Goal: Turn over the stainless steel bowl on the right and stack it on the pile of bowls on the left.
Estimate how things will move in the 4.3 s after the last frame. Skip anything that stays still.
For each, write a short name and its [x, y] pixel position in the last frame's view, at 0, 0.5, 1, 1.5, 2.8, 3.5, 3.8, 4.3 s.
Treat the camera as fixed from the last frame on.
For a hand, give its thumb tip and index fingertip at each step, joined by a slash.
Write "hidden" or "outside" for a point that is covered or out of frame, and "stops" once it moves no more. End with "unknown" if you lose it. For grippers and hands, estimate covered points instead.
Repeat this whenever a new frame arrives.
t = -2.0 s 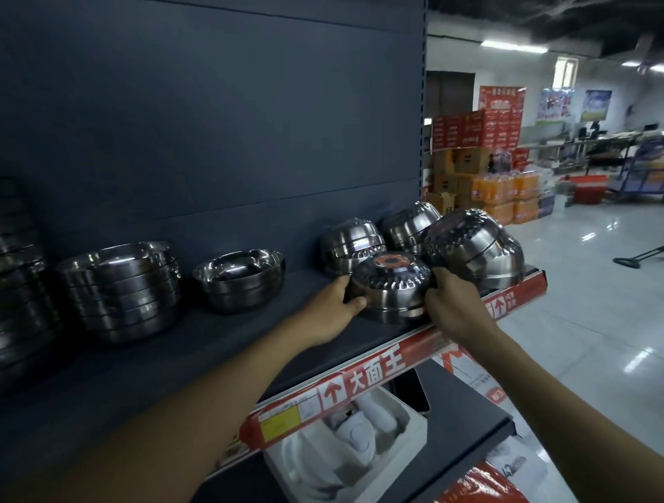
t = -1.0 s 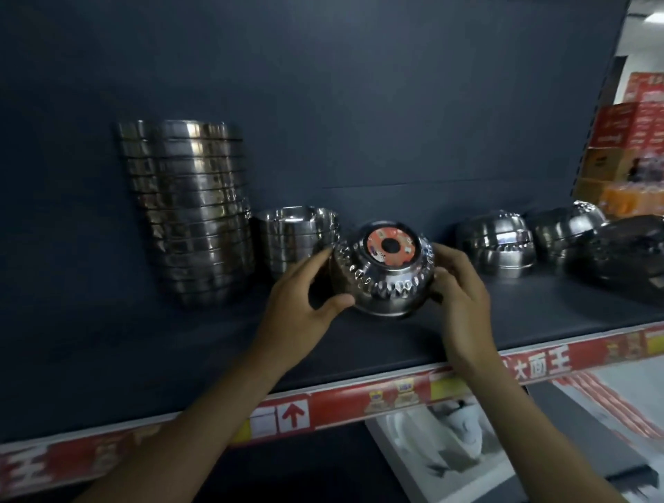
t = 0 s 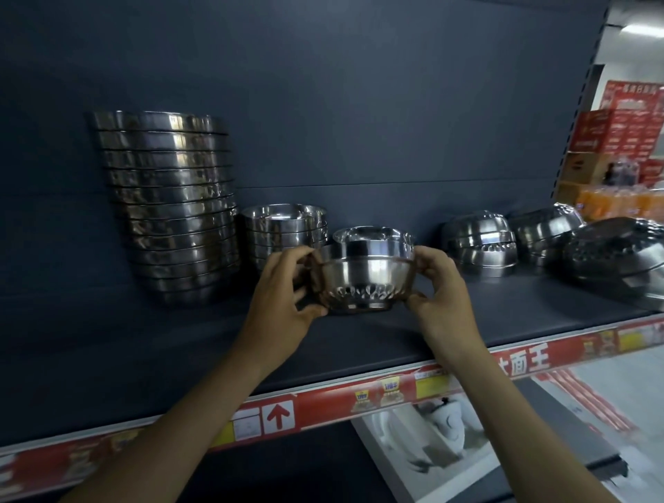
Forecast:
stainless steel bowl: [363, 276] [357, 289] [357, 288] [368, 233] [293, 207] [286, 209] [285, 209] [281, 205]
left hand: [328, 307]/[323, 253] [314, 308]/[317, 271] [323, 301]/[318, 285] [333, 250]/[329, 218] [279, 227]/[248, 198] [285, 245]/[249, 211] [281, 246]/[251, 210] [437, 266]/[446, 242]
right hand: [407, 300]/[406, 255] [414, 301]/[402, 274] [397, 288]/[404, 273] [413, 258]/[422, 222] [335, 201]/[331, 183] [314, 221]/[325, 193] [312, 221]/[326, 193] [540, 226]/[541, 213]

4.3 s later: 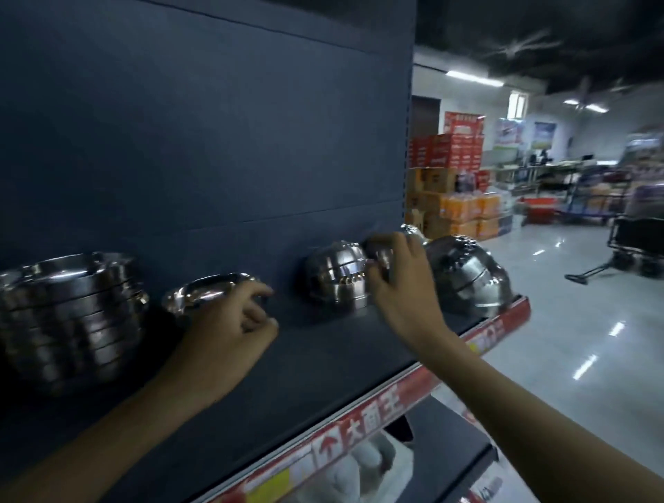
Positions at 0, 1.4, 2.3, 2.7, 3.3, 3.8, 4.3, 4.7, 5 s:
stainless steel bowl: [456, 263] [387, 283] [237, 340] [238, 338] outside outside [2, 463] outside outside
stainless steel bowl: [480, 291] [409, 342] [203, 448] [161, 439] stops
left hand: [274, 325]/[280, 295] [405, 340]/[358, 258] [226, 416]/[174, 314] [179, 372]/[200, 348] outside outside outside outside outside
right hand: [371, 262]/[373, 247] [445, 264]/[426, 267] [282, 331]/[282, 322] [298, 328]/[282, 340] [15, 427]/[115, 325] [86, 464]/[73, 355] [130, 455]/[68, 417] [35, 479]/[40, 433] outside/[29, 389]

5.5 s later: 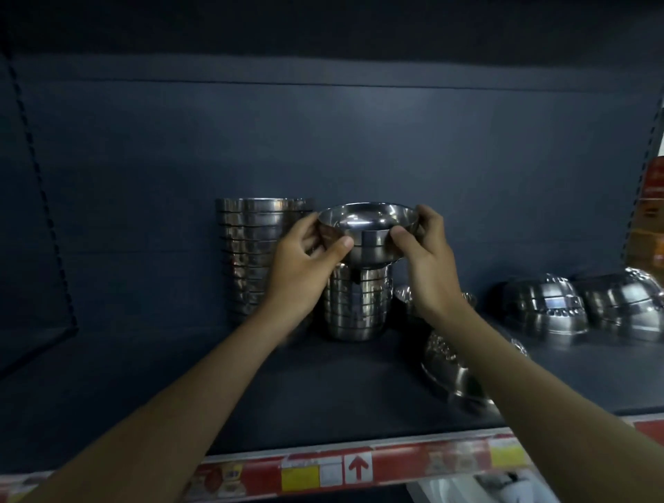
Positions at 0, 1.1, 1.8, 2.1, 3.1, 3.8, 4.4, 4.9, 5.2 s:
stainless steel bowl: [367, 233] [356, 257] [349, 255] stops
stainless steel bowl: [462, 371] [462, 371] [462, 371] [462, 371] [476, 334] [473, 360] [473, 363] [504, 340] [474, 295]
left hand: [346, 246]/[336, 216] [354, 283]/[329, 244] [421, 355]/[411, 335] [434, 375]/[419, 348] [427, 368]/[414, 299] [422, 370]/[423, 318] [430, 369]/[426, 328] [455, 338]/[448, 302] [437, 306]/[425, 279]
right hand: [392, 225]/[411, 203] [383, 259]/[378, 249] [537, 331]/[526, 313] [527, 375]/[513, 380] [518, 355]/[521, 316] [520, 380]/[520, 337] [533, 372]/[527, 348] [555, 353]/[564, 336] [529, 295]/[528, 275]

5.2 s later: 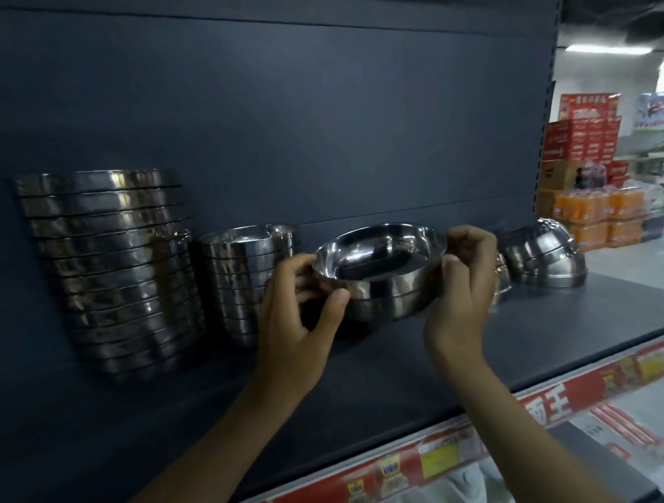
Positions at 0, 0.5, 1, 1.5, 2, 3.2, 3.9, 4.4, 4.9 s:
stainless steel bowl: [381, 270] [358, 246] [357, 270] [353, 278] [353, 274] stops
stainless steel bowl: [469, 256] [469, 256] [469, 256] [469, 256] [469, 256] [476, 256] [490, 286] [400, 318] [393, 336]
stainless steel bowl: [501, 280] [501, 280] [501, 280] [501, 280] [501, 280] [487, 288] [512, 347] [415, 387] [384, 368]
left hand: [341, 289]/[323, 257] [342, 310]/[333, 257] [340, 317]/[334, 270] [342, 329]/[347, 305] [343, 333]/[347, 292] [471, 267]/[449, 264] [473, 318]/[452, 284] [397, 375]/[366, 334] [382, 360]/[350, 343]
right hand: [447, 259]/[445, 235] [418, 232]/[403, 218] [411, 260]/[394, 252] [410, 276]/[403, 274] [404, 280]/[390, 267] [503, 258]/[499, 264] [522, 286]/[512, 305] [450, 320]/[451, 325] [460, 356]/[453, 355]

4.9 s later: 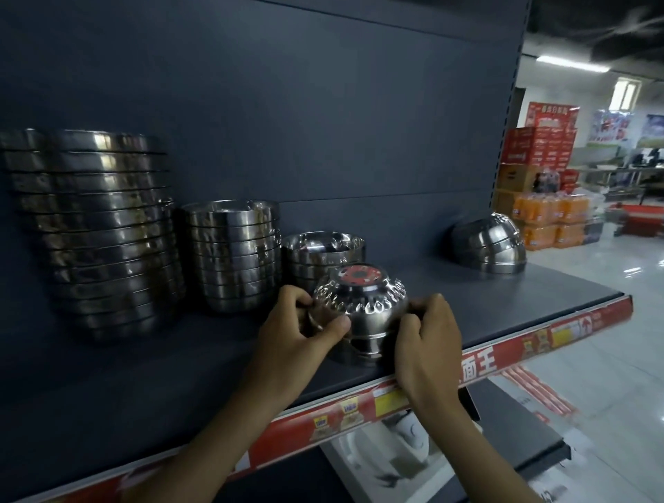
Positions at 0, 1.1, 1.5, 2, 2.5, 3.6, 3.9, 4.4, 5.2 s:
stainless steel bowl: [359, 298] [200, 293] [212, 296] [218, 326] [207, 334] [229, 169] [229, 194] stops
left hand: [348, 319]/[321, 305] [139, 326]/[135, 293] [161, 344]/[144, 298] [148, 358]/[144, 317] [141, 353]/[140, 318] [198, 196]/[181, 137] [218, 216]/[187, 163] [229, 232]/[181, 174] [294, 331]/[287, 301]
right hand: [413, 318]/[407, 319] [243, 306]/[258, 270] [245, 327]/[260, 271] [270, 346]/[246, 298] [262, 348]/[238, 314] [271, 169]/[267, 134] [257, 183]/[258, 165] [261, 169]/[277, 166] [388, 292]/[384, 323]

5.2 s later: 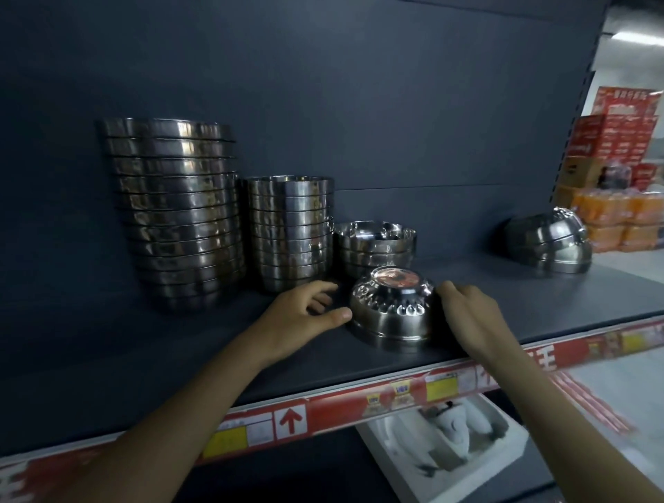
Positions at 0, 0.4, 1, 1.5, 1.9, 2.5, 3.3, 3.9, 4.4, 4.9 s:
stainless steel bowl: [394, 305] [374, 302] [380, 280] [381, 280] [384, 301] [392, 299] [399, 185] [387, 223] [390, 222] [386, 209]
left hand: [350, 314]/[341, 287] [348, 318]/[345, 284] [344, 321]/[332, 258] [341, 319]/[335, 248] [339, 330]/[336, 287] [352, 322]/[343, 284] [386, 224]/[370, 186] [390, 253]/[376, 216] [383, 262]/[374, 223] [381, 258]/[366, 201]
right hand: [444, 283]/[439, 314] [416, 283]/[403, 301] [419, 297]/[427, 253] [415, 323]/[427, 260] [426, 322]/[430, 284] [436, 322]/[443, 297] [427, 193]/[416, 175] [418, 233]/[399, 221] [410, 231]/[402, 218] [405, 223]/[393, 217]

